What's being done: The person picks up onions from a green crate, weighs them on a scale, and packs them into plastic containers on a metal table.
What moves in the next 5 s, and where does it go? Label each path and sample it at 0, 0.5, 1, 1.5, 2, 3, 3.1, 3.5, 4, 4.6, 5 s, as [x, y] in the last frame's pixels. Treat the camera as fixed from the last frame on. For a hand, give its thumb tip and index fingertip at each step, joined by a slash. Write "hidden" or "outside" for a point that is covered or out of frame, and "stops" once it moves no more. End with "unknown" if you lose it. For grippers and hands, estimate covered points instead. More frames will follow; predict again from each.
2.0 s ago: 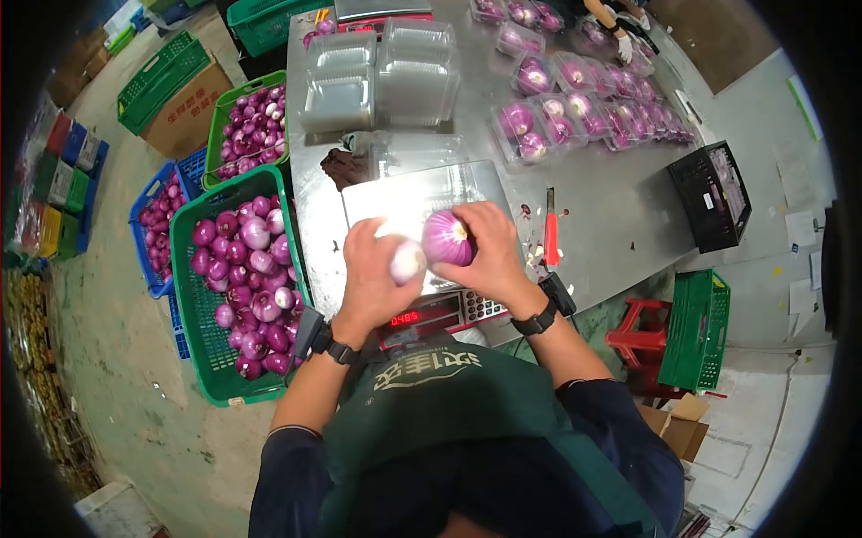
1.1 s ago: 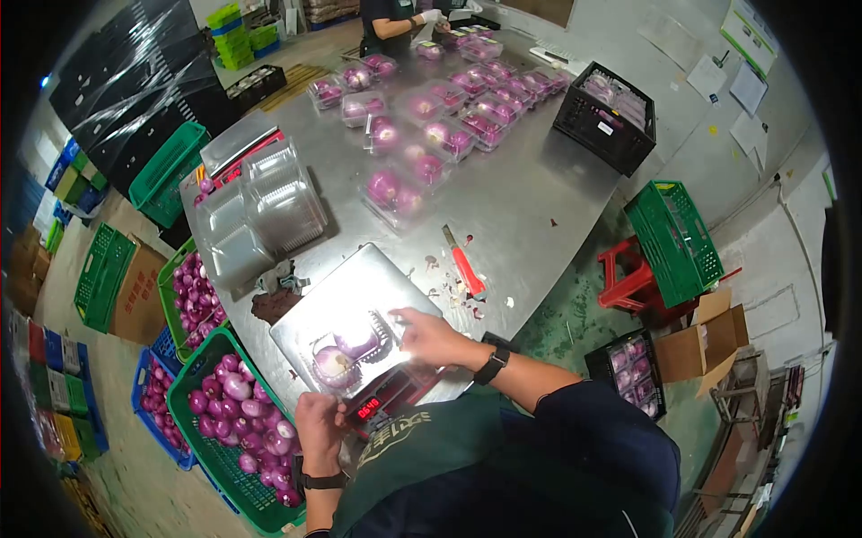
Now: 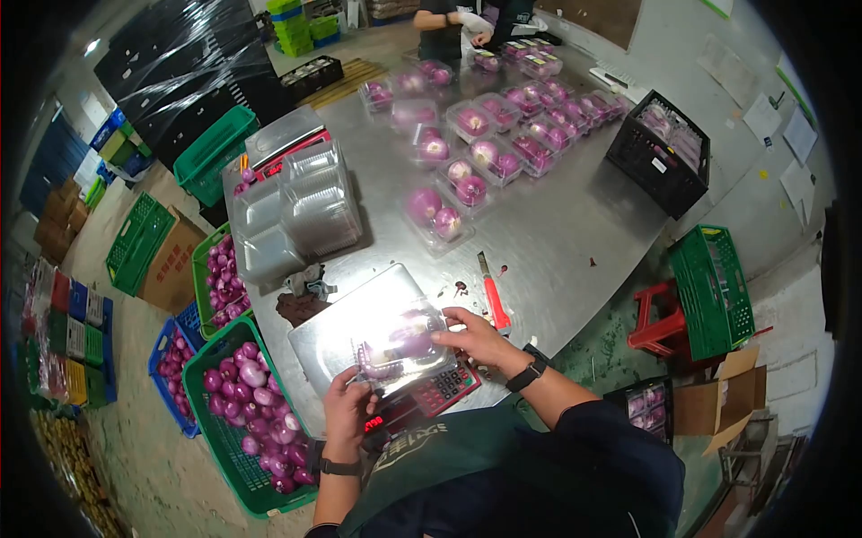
clear plastic clamshell container: [401, 350] [436, 325] [531, 228] [547, 206] stops
pale purple onion: [381, 356] [413, 336] [522, 218] [534, 198] stops
purple onion: [416, 334] [447, 313] [545, 230] [558, 208] stops
clear plastic clamshell container: hidden hidden hidden hidden [298, 222] [338, 348] [330, 351] [342, 341] stops
purple and white onion: hidden hidden hidden hidden hidden [275, 462] [275, 463] [268, 465] [262, 447] [259, 406] [290, 370]
left hand: [365, 386]/[358, 369] [401, 362]/[393, 350] [367, 378]/[365, 371] [307, 406]/[305, 402] [281, 483]/[282, 482] [283, 460]/[270, 466] [283, 461]/[269, 466] [267, 460]/[271, 458] [255, 450]/[272, 448] [251, 403]/[256, 408] [264, 391]/[259, 402]
right hand: [436, 336]/[439, 320] [459, 316]/[458, 297] [548, 224]/[543, 230] [489, 219]/[502, 199] [310, 213]/[307, 198] [343, 411]/[325, 386] [327, 415]/[310, 390] [286, 425]/[272, 404] [276, 465]/[253, 428] [251, 423]/[267, 379] [275, 364]/[295, 342]

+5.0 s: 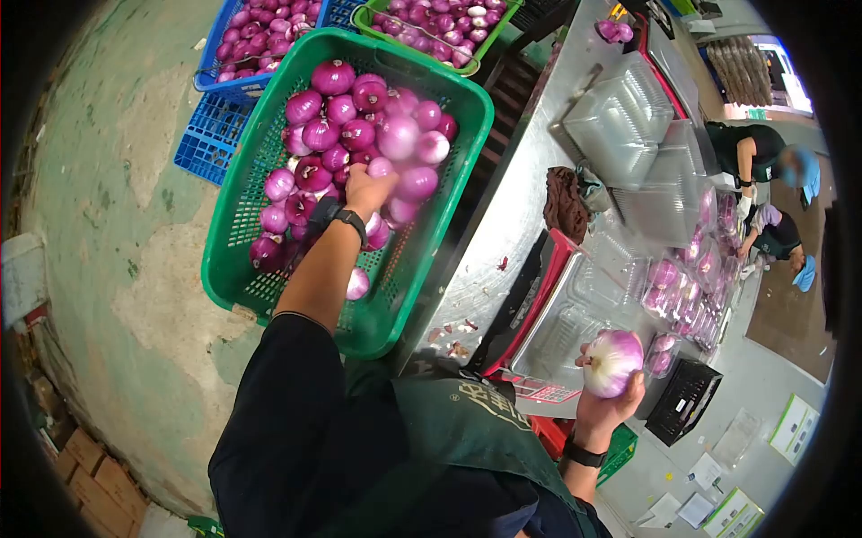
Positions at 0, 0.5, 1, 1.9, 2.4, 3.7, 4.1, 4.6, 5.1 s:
clear plastic clamshell container: [583, 312] [583, 312] [583, 312] [583, 312] [584, 317] [563, 339] [586, 347] [624, 375] [657, 362]
purple and white onion: [613, 363] [628, 372] [640, 402] [621, 382] [611, 385] [587, 356] [604, 362] [630, 387] [655, 372]
purple onion: [376, 184] [420, 231] [554, 361] [561, 347] [560, 355] [549, 336] [573, 342] [625, 362] [659, 353]
left hand: [397, 176]/[362, 168] [404, 239]/[450, 218] [559, 440]/[608, 357] [577, 385]/[607, 362] [585, 392]/[601, 378] [540, 383]/[540, 377] [574, 386]/[583, 356] [595, 408]/[595, 389] [597, 403]/[595, 389]
right hand: [641, 378]/[629, 335] [661, 385]/[640, 346] [635, 423]/[647, 378] [599, 391]/[637, 368] [632, 329]/[648, 316] [584, 401]/[590, 384] [606, 404]/[609, 384] [643, 408]/[639, 392] [654, 375]/[673, 382]

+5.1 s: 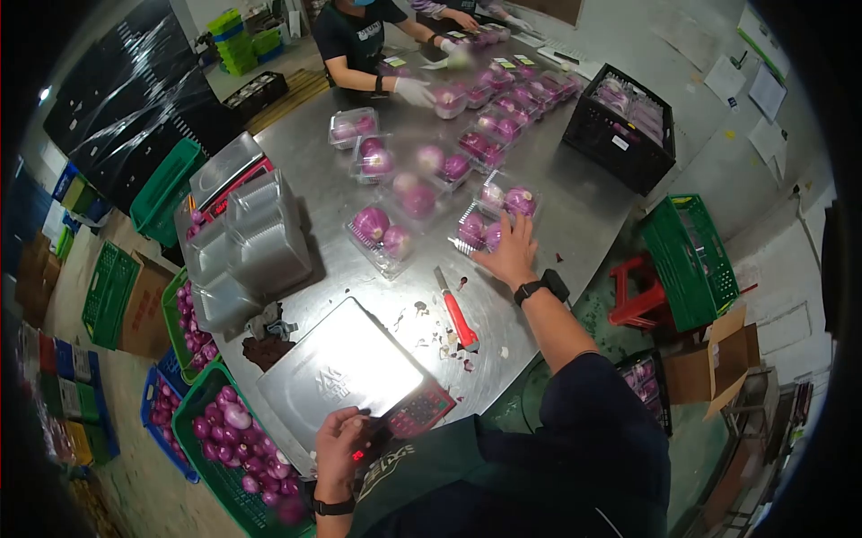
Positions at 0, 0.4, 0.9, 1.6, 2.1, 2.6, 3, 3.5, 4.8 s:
clear plastic clamshell container: [508, 198] [520, 189] [507, 160] stops
pale purple onion: [493, 194] [507, 185] [494, 156] stops
purple onion: [520, 202] [530, 194] [517, 164] stops
clear plastic clamshell container: [482, 234] [494, 222] [487, 188] stops
purple and white onion: [496, 237] [506, 225] [498, 189] stops
purple onion: [471, 229] [482, 215] [475, 182] stops
clear plastic clamshell container: hidden hidden hidden hidden hidden hidden [259, 244] [306, 381] [298, 381]
large pale purple onion: hidden hidden hidden hidden hidden hidden hidden [221, 440] [236, 480]
clear pack of two purple onions: [381, 235] [381, 235] [381, 235] [379, 223] [368, 204] [371, 208] [374, 210] stops
left hand: [358, 421]/[356, 411] [365, 404]/[361, 400] [370, 382]/[367, 374] [362, 378]/[359, 370] [343, 393]/[340, 384] [262, 484]/[260, 480] [248, 518]/[251, 518] [232, 434]/[218, 431] [251, 506]/[228, 456]
right hand: [478, 254]/[509, 212] [484, 236]/[512, 196] [478, 197]/[501, 160] [379, 248]/[372, 205] [364, 234]/[356, 193] [281, 250]/[273, 229] [251, 269]/[265, 258] [314, 427]/[309, 418] [252, 483]/[236, 471]

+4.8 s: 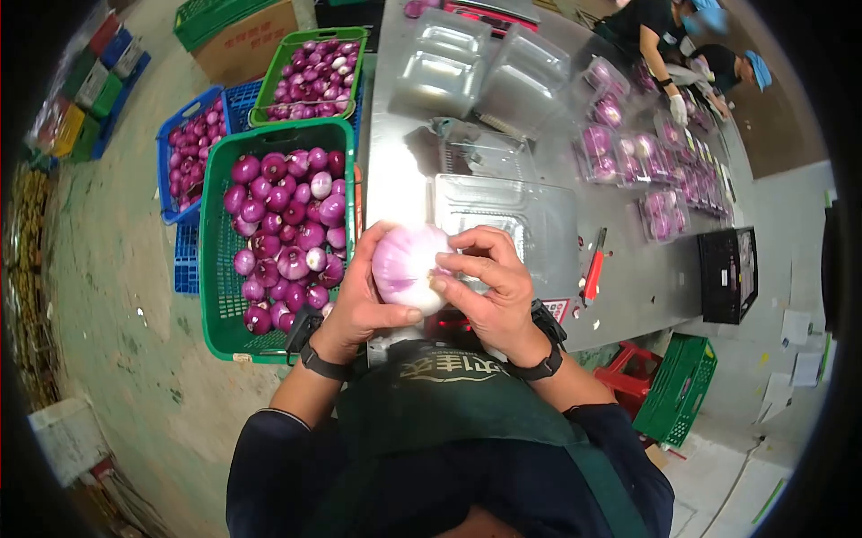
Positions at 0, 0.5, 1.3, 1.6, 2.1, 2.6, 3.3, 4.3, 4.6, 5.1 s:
clear plastic clamshell container: [485, 208] [485, 208] [492, 220] [495, 233] [493, 239] [504, 258] [589, 276] [640, 227] stops
large pale purple onion: [411, 266] [477, 276] [506, 239] [511, 257] [498, 255] [508, 253] [586, 274] [642, 223] stops
left hand: [420, 317]/[406, 226] [506, 327]/[472, 233] [461, 271]/[447, 237] [461, 273]/[443, 248] [455, 298]/[450, 285] [460, 291]/[454, 287] [573, 291]/[562, 275] [481, 290]/[468, 279] [353, 303]/[347, 299] [271, 325]/[271, 326]
right hand: [438, 285]/[442, 255] [554, 345]/[561, 338] [505, 266]/[526, 213] [533, 265]/[556, 226] [546, 206]/[554, 186] [555, 309]/[562, 269] [625, 290]/[611, 276] [584, 258]/[582, 251] [592, 134]/[593, 125] [526, 95]/[536, 98]

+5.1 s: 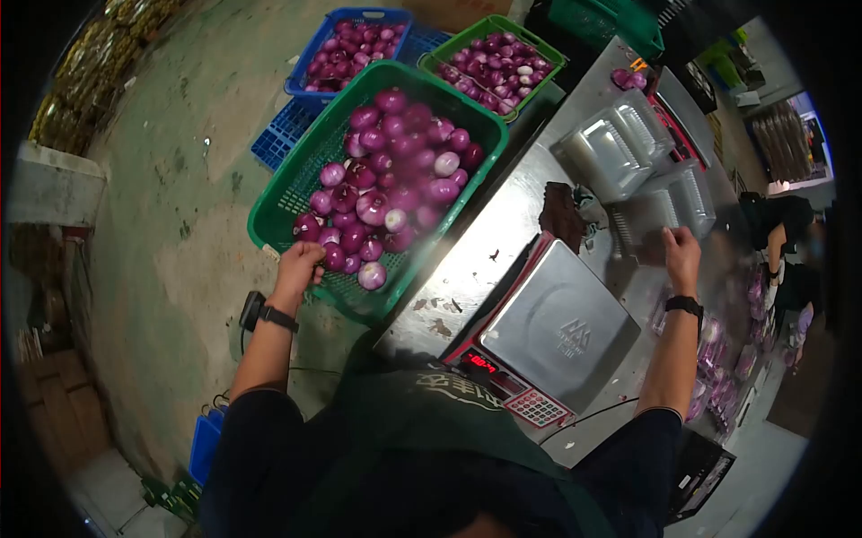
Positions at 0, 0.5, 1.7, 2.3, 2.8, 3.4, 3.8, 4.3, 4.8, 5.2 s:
clear plastic clamshell container: [663, 215] [571, 316] [564, 302] stops
dark purple onion: hidden hidden [534, 269] [563, 300] [563, 299] [577, 315] [594, 341] [612, 362] [607, 358] [599, 350]
purple onion: hidden hidden hidden [341, 198] [341, 198] [345, 195] [374, 195] [506, 288] [554, 325] [544, 322]
left hand: [322, 249]/[321, 250] [366, 146]/[355, 149] [400, 211]/[401, 216] [348, 205]/[343, 184] [346, 206]/[345, 185] [344, 192]/[346, 180] [341, 162]/[399, 176] [518, 338]/[544, 275] [569, 367]/[573, 323] [559, 354]/[571, 314]
right hand: [666, 228]/[670, 236] [551, 345]/[570, 346] [515, 280]/[578, 263] [549, 308]/[598, 297] [549, 308]/[593, 295] [561, 321]/[609, 311] [569, 346]/[618, 329] [584, 369]/[633, 350] [587, 367]/[629, 342] [576, 359]/[618, 338]

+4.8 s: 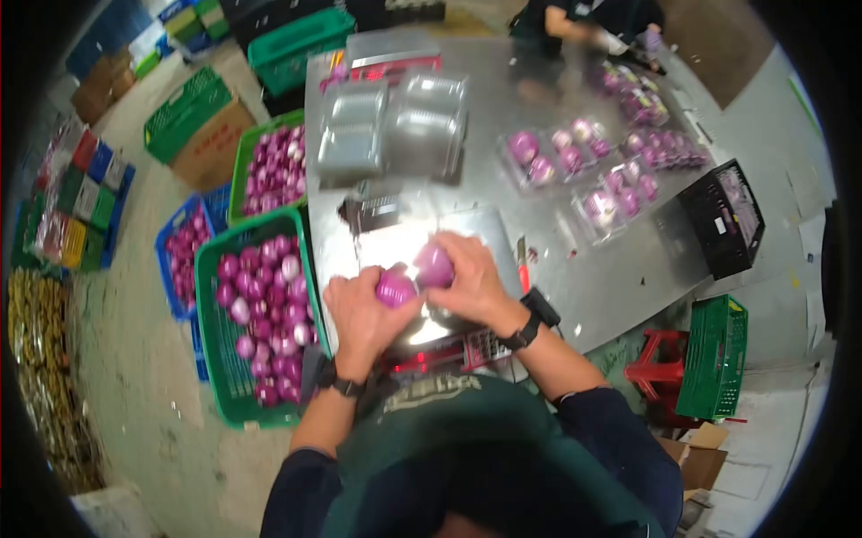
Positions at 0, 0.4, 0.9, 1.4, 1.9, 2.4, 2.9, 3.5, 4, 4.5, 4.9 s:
clear plastic clamshell container: [599, 213] [599, 213] [599, 213] [599, 213] [599, 213] [599, 213] [599, 213] [599, 213] [605, 208] [615, 209] [621, 207]
large pale purple onion: [601, 207] [601, 207] [601, 207] [601, 207] [601, 207] [601, 207] [601, 207] [601, 207] [607, 206] [614, 203] [620, 202]
clear plastic clamshell container: [404, 262] [404, 262] [404, 262] [403, 257] [407, 292] [432, 290] [506, 304] [570, 235] stops
dark purple onion: [434, 265] [430, 267] [428, 272] [431, 274] [424, 284] [449, 280] [533, 299] [587, 240] stops
purple onion: [395, 288] [394, 294] [388, 297] [389, 295] [387, 290] [410, 290] [485, 300] [565, 220] stops
left hand: [419, 302]/[382, 276] [412, 301]/[383, 271] [384, 301]/[350, 278] [369, 334]/[364, 323] [368, 326]/[360, 325] [396, 327]/[388, 308] [479, 324]/[468, 307] [464, 325]/[458, 317] [464, 322]/[459, 313] [467, 325]/[458, 314] [453, 319]/[445, 313]
right hand: [435, 286]/[434, 237] [426, 290]/[434, 243] [436, 262]/[453, 238] [438, 221]/[443, 194] [461, 311]/[459, 282] [489, 318]/[486, 288] [547, 298]/[543, 282] [591, 241]/[611, 251] [605, 221]/[632, 210] [598, 218]/[623, 196] [547, 176]/[565, 143]

